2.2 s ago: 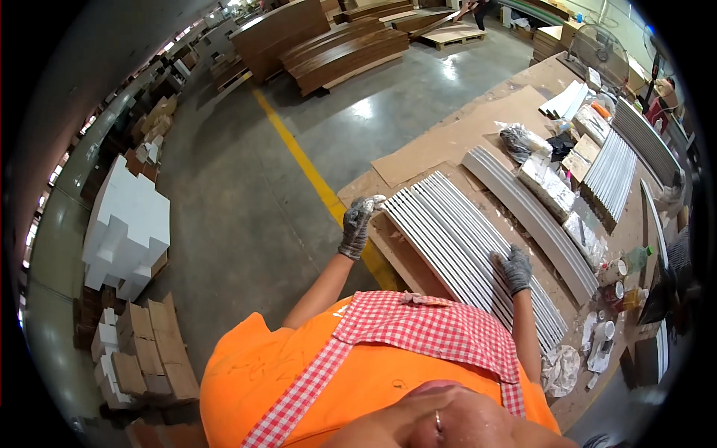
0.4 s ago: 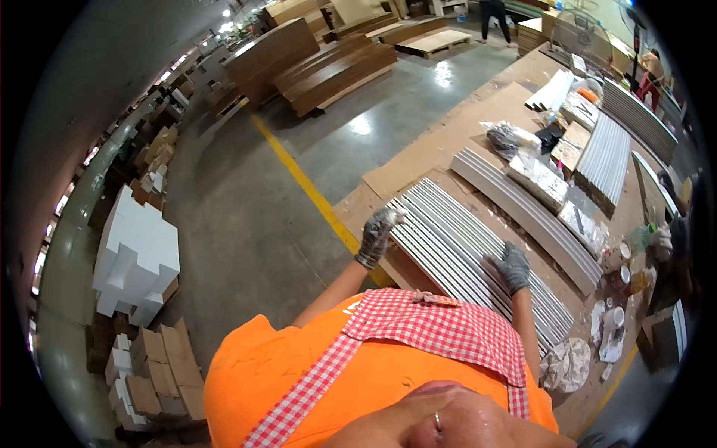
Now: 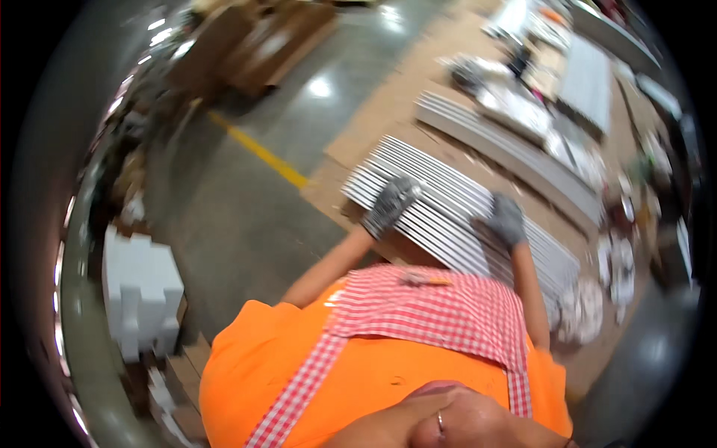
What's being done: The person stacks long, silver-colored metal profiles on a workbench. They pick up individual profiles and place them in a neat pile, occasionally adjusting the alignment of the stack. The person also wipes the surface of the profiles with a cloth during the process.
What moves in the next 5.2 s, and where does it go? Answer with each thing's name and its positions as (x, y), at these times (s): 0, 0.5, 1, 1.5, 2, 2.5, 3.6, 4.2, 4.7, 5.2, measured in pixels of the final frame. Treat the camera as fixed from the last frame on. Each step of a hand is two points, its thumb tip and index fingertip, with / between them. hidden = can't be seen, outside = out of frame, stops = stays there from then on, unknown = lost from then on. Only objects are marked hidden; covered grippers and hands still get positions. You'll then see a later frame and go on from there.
large bundle of silver profiles: (462, 200) (481, 210) (480, 211) (486, 211) (500, 164) (409, 46) (464, 162) (480, 188) (484, 176) (488, 179)
left hand: (417, 197)/(421, 188) (456, 205)/(475, 175) (458, 217)/(486, 182) (464, 223)/(481, 192) (473, 182)/(478, 143) (439, 33)/(414, 20) (448, 138)/(449, 140) (473, 180)/(474, 185) (432, 163)/(435, 130) (410, 156)/(434, 117)
right hand: (472, 220)/(493, 197) (491, 235)/(508, 204) (490, 237)/(506, 207) (485, 232)/(489, 212) (486, 241)/(496, 226) (488, 234)/(500, 219) (563, 225)/(542, 227) (578, 245)/(563, 257) (580, 238)/(564, 254) (568, 242)/(596, 234)

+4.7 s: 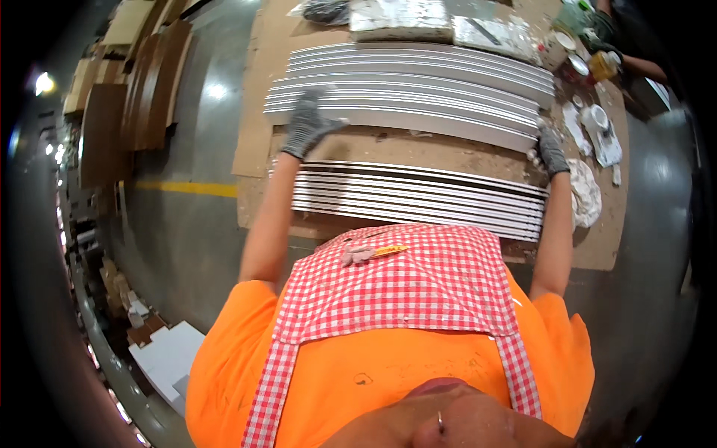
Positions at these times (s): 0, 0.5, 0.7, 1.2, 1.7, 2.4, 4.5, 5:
large bundle of silver profiles: (406, 104) (412, 105) (413, 106) (419, 104) (420, 97) (430, 98) stops
medium bundle of silver profiles: (412, 185) (412, 185) (412, 185) (412, 185) (412, 185) (412, 185) (419, 168) (406, 160)
left hand: (346, 121)/(330, 87) (323, 122)/(326, 72) (324, 121)/(328, 74) (332, 117)/(331, 84) (335, 109)/(279, 85) (305, 75)/(282, 66) (400, 182)/(407, 152) (418, 177)/(422, 143)
right hand: (539, 117)/(530, 139) (529, 128)/(554, 108) (514, 150)/(539, 103) (528, 140)/(542, 105) (536, 132)/(556, 109) (562, 102)/(563, 101) (446, 208)/(440, 197) (452, 195)/(447, 188)

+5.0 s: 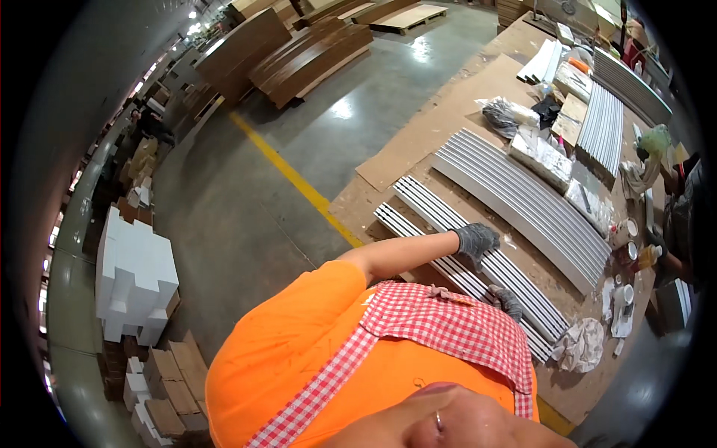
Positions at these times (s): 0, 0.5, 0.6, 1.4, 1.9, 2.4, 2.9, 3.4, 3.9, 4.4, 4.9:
medium bundle of silver profiles: (482, 251) (513, 192) (519, 159) (483, 132) (490, 225) (492, 230) (496, 233) (498, 229) (504, 225) (505, 226) (517, 219)
left hand: (477, 270)/(496, 245) (510, 212)/(510, 182) (525, 181)/(515, 148) (485, 110)/(477, 115) (494, 206)/(489, 211) (494, 226)/(491, 231) (419, 178)/(419, 135) (419, 171)/(419, 139) (423, 174)/(412, 129) (424, 174)/(417, 144) (439, 185)/(437, 152)
right hand: (497, 298)/(496, 291) (505, 274)/(501, 266) (500, 269)/(498, 261) (524, 259)/(525, 249) (570, 302)/(569, 296) (580, 293)/(565, 303) (557, 301)/(578, 294) (560, 304)/(581, 296) (578, 309)/(598, 302) (583, 306)/(594, 296) (586, 304)/(603, 298)

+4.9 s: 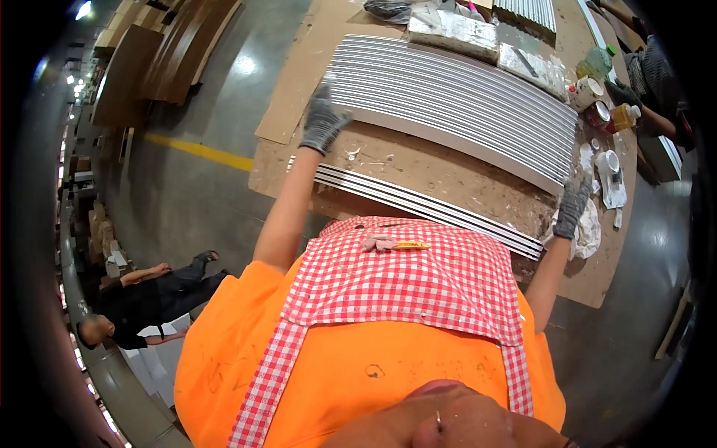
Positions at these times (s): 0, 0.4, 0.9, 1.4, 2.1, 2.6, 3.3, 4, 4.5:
thin bundle of silver profiles: (418, 205) (422, 191) (424, 172) (345, 81) (352, 121) (414, 171) (419, 161) (437, 155) (435, 155)
left hand: (354, 117)/(337, 85) (427, 211)/(440, 185) (424, 187)/(426, 162) (357, 81)/(338, 83) (319, 99)/(318, 103) (383, 139)/(378, 143) (345, 98)/(325, 88) (331, 108)/(311, 106) (325, 110)/(311, 105)
right hand: (566, 179)/(582, 169) (539, 176)/(546, 158) (592, 190)/(600, 175) (513, 164)/(515, 149) (419, 176)/(432, 142) (433, 189)/(431, 172) (443, 198)/(450, 172) (480, 187)/(476, 161) (510, 205)/(542, 180)

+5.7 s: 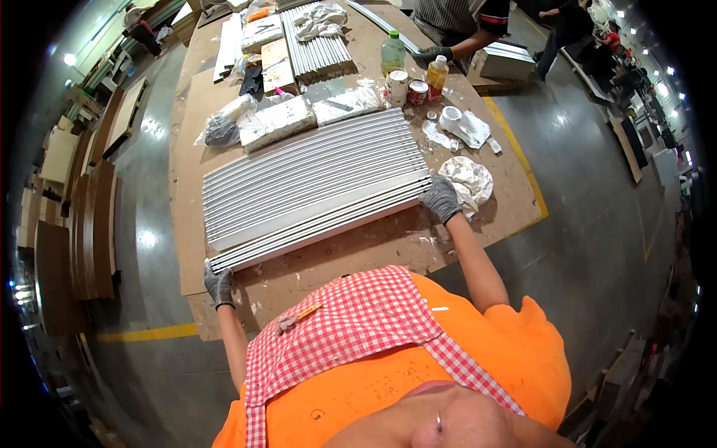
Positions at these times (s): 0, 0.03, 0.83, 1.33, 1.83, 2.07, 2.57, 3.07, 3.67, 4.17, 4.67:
crumpled white cloth: (468, 184) (468, 184) (468, 184) (468, 184) (468, 184) (468, 184) (468, 184) (457, 186) (441, 129) (373, 166) (202, 212)
left hand: (226, 271)/(207, 259) (226, 271)/(207, 259) (228, 254)/(212, 240) (212, 242)/(205, 240) (217, 243)/(211, 238) (214, 236)/(200, 231) (266, 212)/(246, 198) (229, 249)/(211, 243) (191, 322)/(198, 330) (190, 319)/(202, 324) (189, 316)/(203, 322)
right hand: (422, 196)/(428, 177) (420, 195)/(426, 177) (423, 185)/(427, 177) (419, 180)/(431, 170) (421, 177)/(426, 175) (432, 179)/(432, 172) (389, 170)/(407, 150) (456, 179)/(472, 169) (467, 134)/(457, 121) (368, 171)/(372, 154) (201, 214)/(195, 208)

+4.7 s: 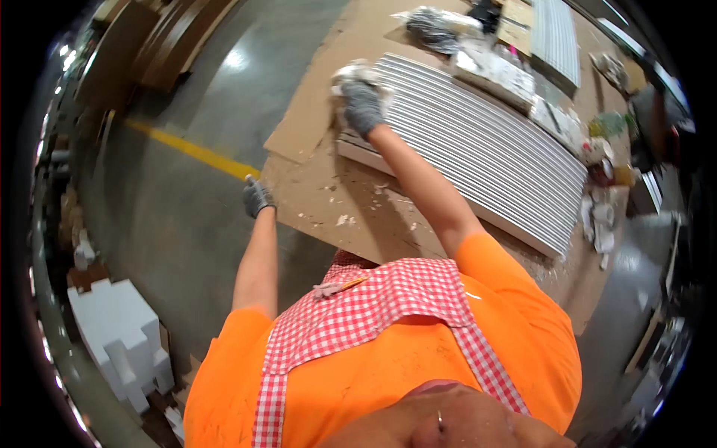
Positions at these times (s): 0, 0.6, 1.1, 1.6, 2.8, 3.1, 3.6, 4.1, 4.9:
crumpled white cloth: (361, 87) (555, 174) (552, 266) stops
left hand: (249, 170)/(258, 183) (245, 171)/(251, 184) (242, 173)/(247, 187) (240, 170)/(241, 172) (458, 187)/(462, 176) (444, 183)/(448, 170) (430, 185)/(434, 172) (423, 178)/(424, 164) (428, 187)/(425, 168)
right hand: (354, 86)/(350, 76) (554, 168)/(557, 158) (559, 258)/(570, 254) (586, 227)/(587, 227) (558, 206)/(566, 197) (606, 214)/(609, 210) (606, 211)/(606, 209) (607, 211)/(608, 211) (613, 229)/(608, 233)

